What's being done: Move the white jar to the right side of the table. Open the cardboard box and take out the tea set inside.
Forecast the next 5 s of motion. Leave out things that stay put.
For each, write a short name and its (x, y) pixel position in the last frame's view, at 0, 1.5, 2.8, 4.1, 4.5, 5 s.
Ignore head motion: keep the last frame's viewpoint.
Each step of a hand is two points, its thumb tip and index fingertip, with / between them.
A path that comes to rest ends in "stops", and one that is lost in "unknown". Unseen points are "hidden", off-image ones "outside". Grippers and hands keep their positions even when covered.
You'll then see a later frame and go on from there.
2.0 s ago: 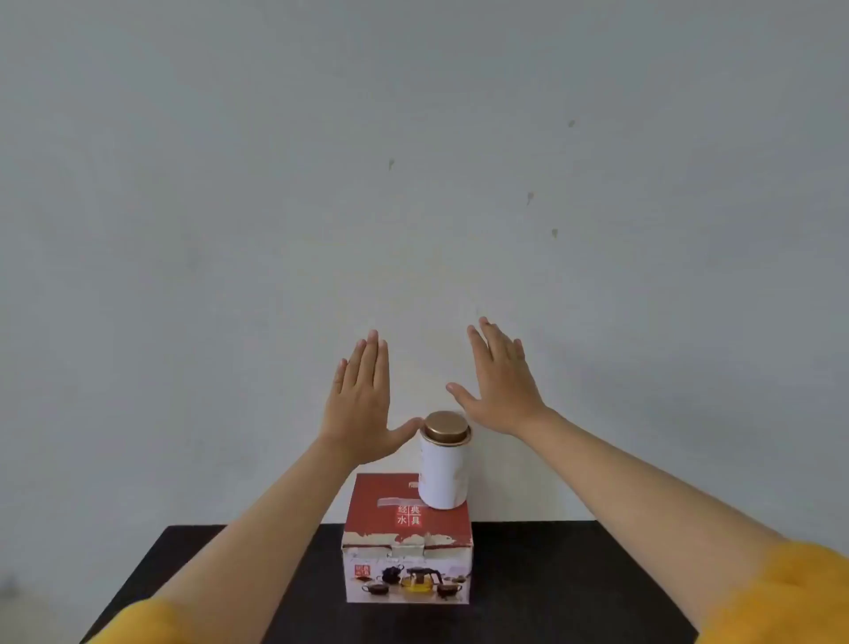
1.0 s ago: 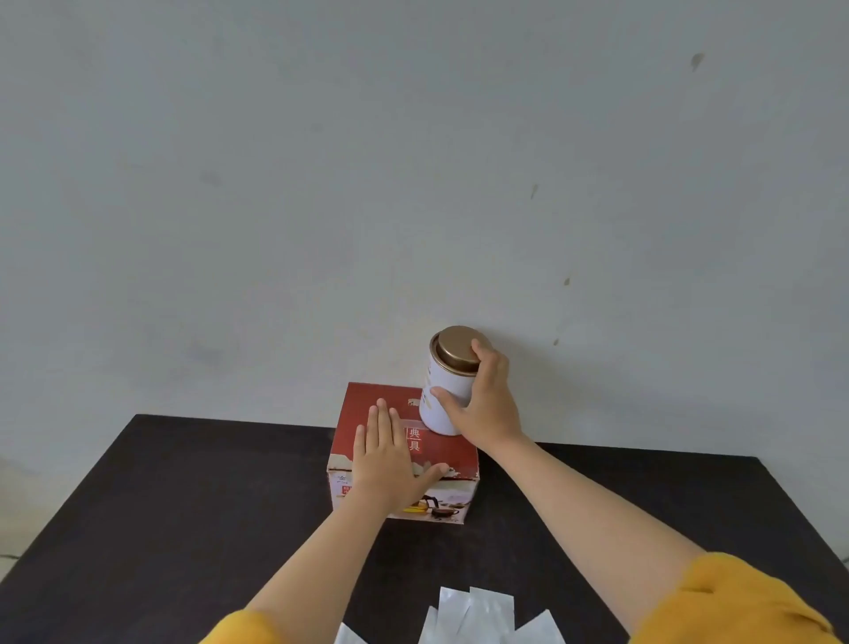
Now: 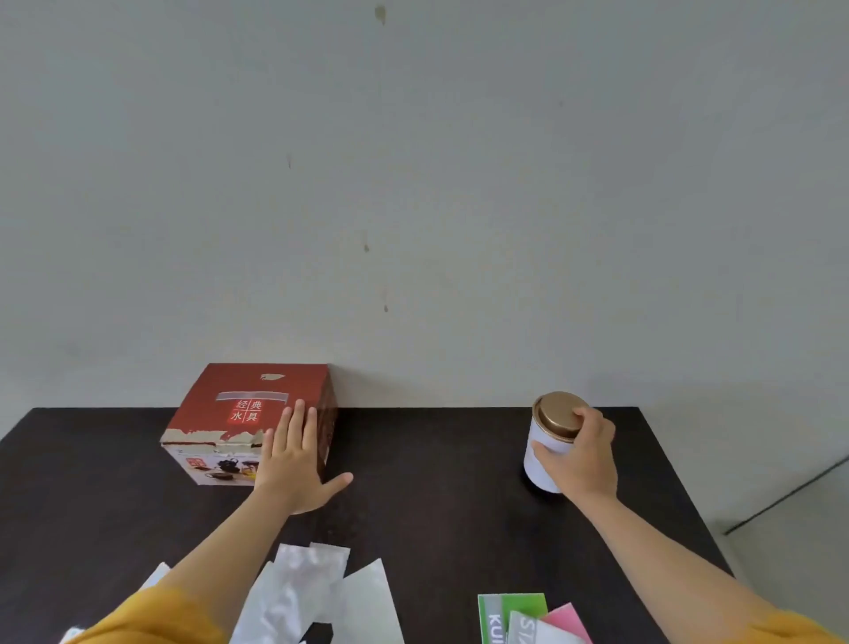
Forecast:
white jar with gold lid: (554, 442) (578, 406) stops
red printed cardboard box: (251, 426) (251, 426) (245, 432) (187, 509) (209, 484) (229, 478)
left hand: (354, 469)/(312, 404) (342, 442)/(314, 404) (231, 445)/(214, 400) (158, 477)/(97, 440) (185, 422)/(161, 376) (188, 441)/(196, 407)
right hand: (532, 448)/(575, 411) (420, 469)/(448, 420) (238, 487)/(254, 442) (230, 495)/(282, 443) (231, 428)/(288, 373) (220, 464)/(242, 418)

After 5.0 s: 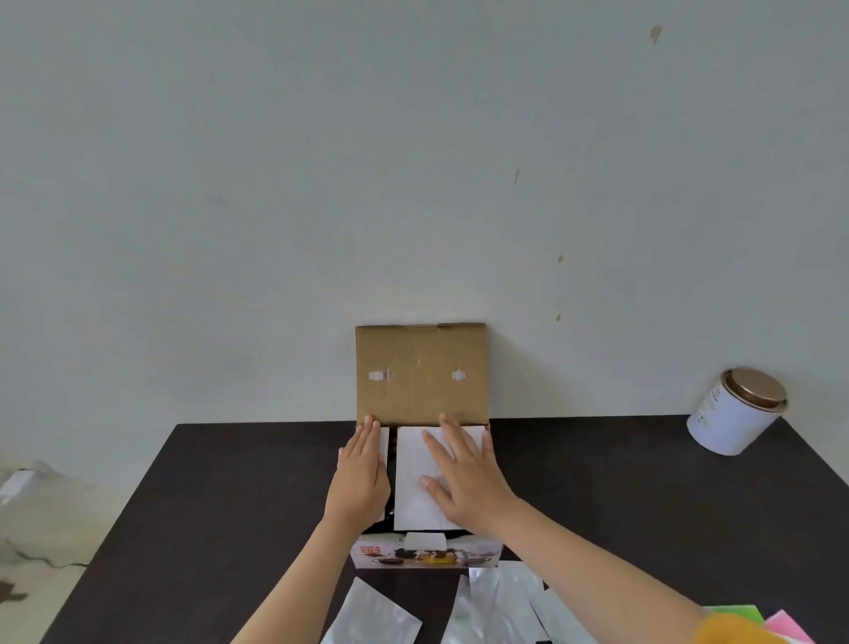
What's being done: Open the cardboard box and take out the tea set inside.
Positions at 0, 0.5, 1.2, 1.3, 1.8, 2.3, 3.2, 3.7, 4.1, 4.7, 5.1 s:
round wooden coaster: hidden hidden (463, 491) (463, 491) (463, 491) (463, 491) (459, 486) (529, 471) (630, 518) (624, 437) (620, 433)
left hand: (376, 452)/(374, 418) (374, 452)/(372, 417) (383, 450)/(372, 416) (391, 449)/(372, 415) (396, 451)/(373, 415) (388, 450)/(383, 407) (403, 477)/(354, 439) (466, 496)/(396, 455) (507, 515)/(398, 460) (492, 517)/(396, 474) (492, 515)/(396, 472)
right hand: (423, 474)/(425, 428) (417, 476)/(392, 445) (456, 419)/(479, 388) (465, 428)/(492, 393) (446, 476)/(479, 439) (455, 474)/(485, 437) (437, 520)/(464, 447) (504, 493)/(541, 434) (611, 538)/(624, 499) (605, 449)/(620, 424) (596, 446)/(618, 416)

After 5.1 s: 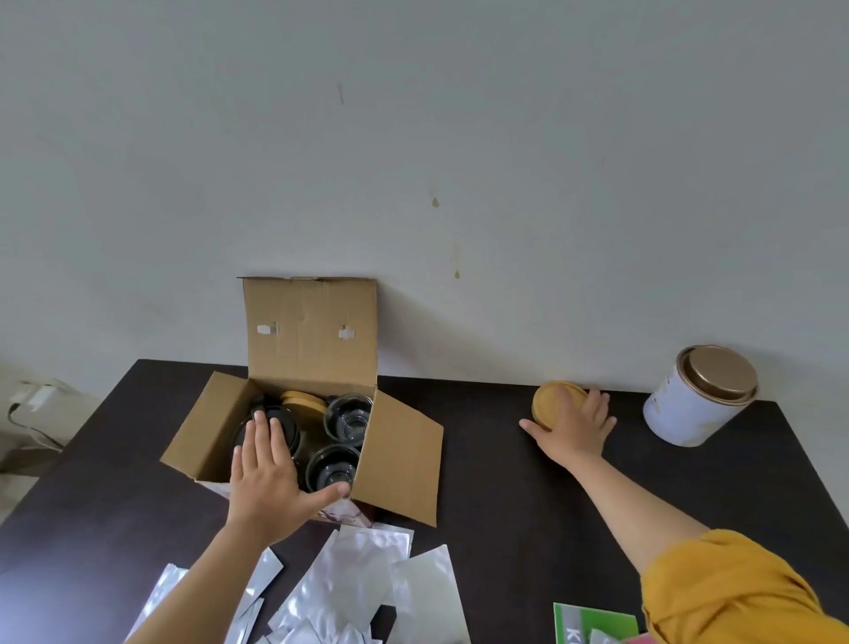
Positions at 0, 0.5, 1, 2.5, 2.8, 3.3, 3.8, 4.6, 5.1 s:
glass cup with black handle: (350, 420) (350, 420) (340, 419) (622, 429) (608, 412) (597, 401) stops
glass cup with black handle: (334, 471) (334, 471) (334, 471) (334, 471) (334, 471) (334, 471) (334, 471) (322, 473) (334, 412)
right hand: (521, 419)/(561, 388) (343, 415)/(360, 390) (316, 427)/(349, 392) (602, 439)/(642, 414) (600, 435)/(620, 395) (618, 421)/(607, 380) (499, 404)/(500, 366) (305, 474)/(332, 452) (323, 434)/(348, 380)

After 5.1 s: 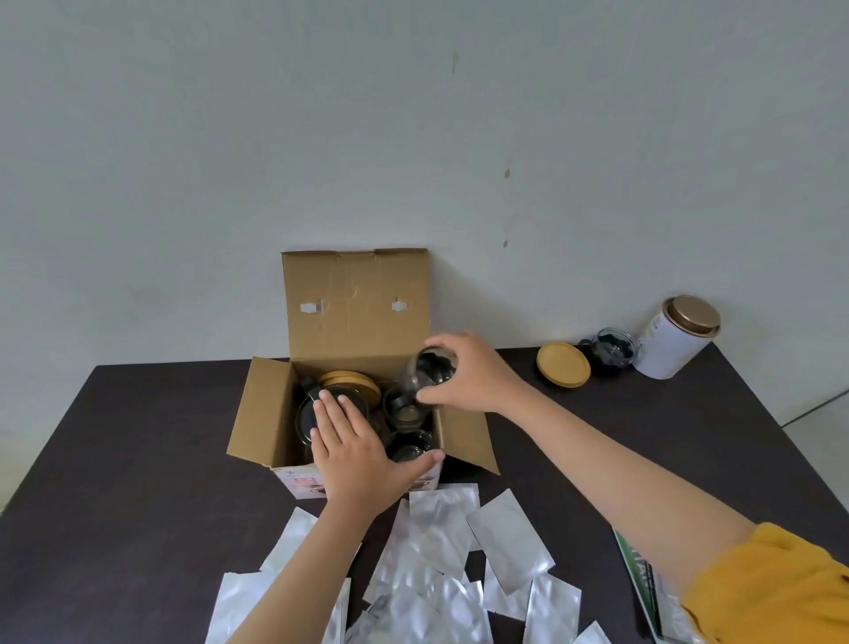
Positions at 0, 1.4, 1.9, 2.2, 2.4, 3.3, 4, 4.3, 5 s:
glass cup with black handle: (432, 372) (628, 383) stops
glass cup with black handle: (405, 409) (405, 409) (405, 409) (407, 407) (407, 408) (395, 382) (543, 401) (631, 445) (649, 425)
right hand: (419, 395)/(423, 346) (614, 386)/(643, 379) (450, 371)/(450, 351) (396, 401)/(399, 398) (384, 416)/(401, 403) (371, 398)/(388, 368) (539, 429)/(541, 396) (637, 471)/(630, 430) (655, 441)/(649, 394)

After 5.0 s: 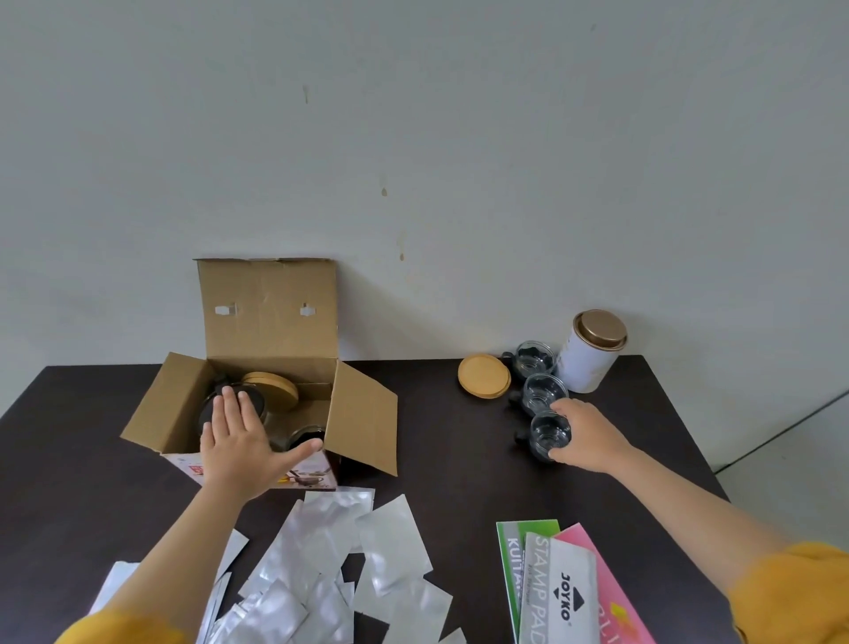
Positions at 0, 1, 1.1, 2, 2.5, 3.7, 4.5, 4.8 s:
glass cup with black handle: (308, 441) (312, 440) (315, 439) (326, 364) (547, 393) (595, 398) (598, 405) (598, 405)
left hand: (318, 437)/(243, 397) (309, 445)/(240, 388) (305, 447)/(240, 388) (306, 444)/(240, 388) (336, 429)/(234, 392) (341, 426)/(238, 386) (338, 426)/(234, 386) (332, 429)/(236, 388)
right hand: (547, 452)/(551, 405) (293, 434)/(300, 425) (288, 445)/(303, 431) (303, 383)/(325, 336) (531, 405)/(557, 392) (571, 399)/(598, 386) (287, 367)/(302, 370) (266, 368)/(301, 389)

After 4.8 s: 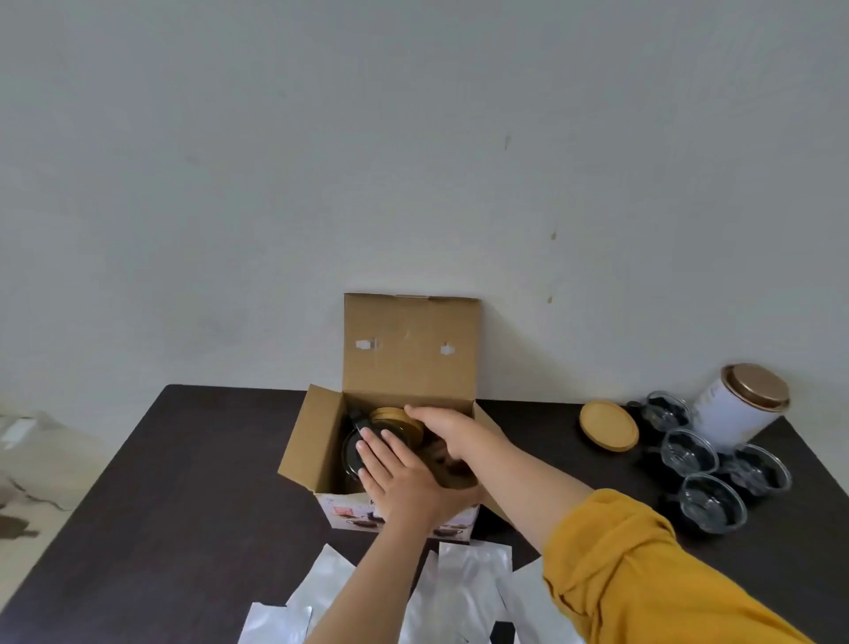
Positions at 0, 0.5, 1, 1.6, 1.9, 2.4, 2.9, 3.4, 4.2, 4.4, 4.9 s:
stack of wooden coasters: (398, 424) (390, 420) (511, 403) (558, 473) (553, 475) stops
glass teapot with black lid: (373, 451) (373, 451) (373, 451) (373, 451) (373, 451) (373, 451) (373, 452) (369, 446) (501, 402) (498, 409) (479, 427)
left hand: (485, 480)/(379, 427) (480, 479)/(378, 427) (495, 479)/(378, 425) (497, 477)/(382, 425) (497, 477)/(382, 424) (465, 473)/(382, 423) (387, 509)/(318, 433) (384, 503)/(322, 429) (321, 489)/(258, 420) stops
right hand: (401, 406)/(425, 428) (381, 400)/(411, 420) (511, 392)/(534, 400) (535, 505)/(569, 477) (536, 509)/(571, 475) (518, 473)/(548, 426) (367, 459)/(391, 407) (348, 477)/(380, 414) (501, 417)/(521, 345) (491, 420)/(513, 356) (469, 433)/(490, 382)

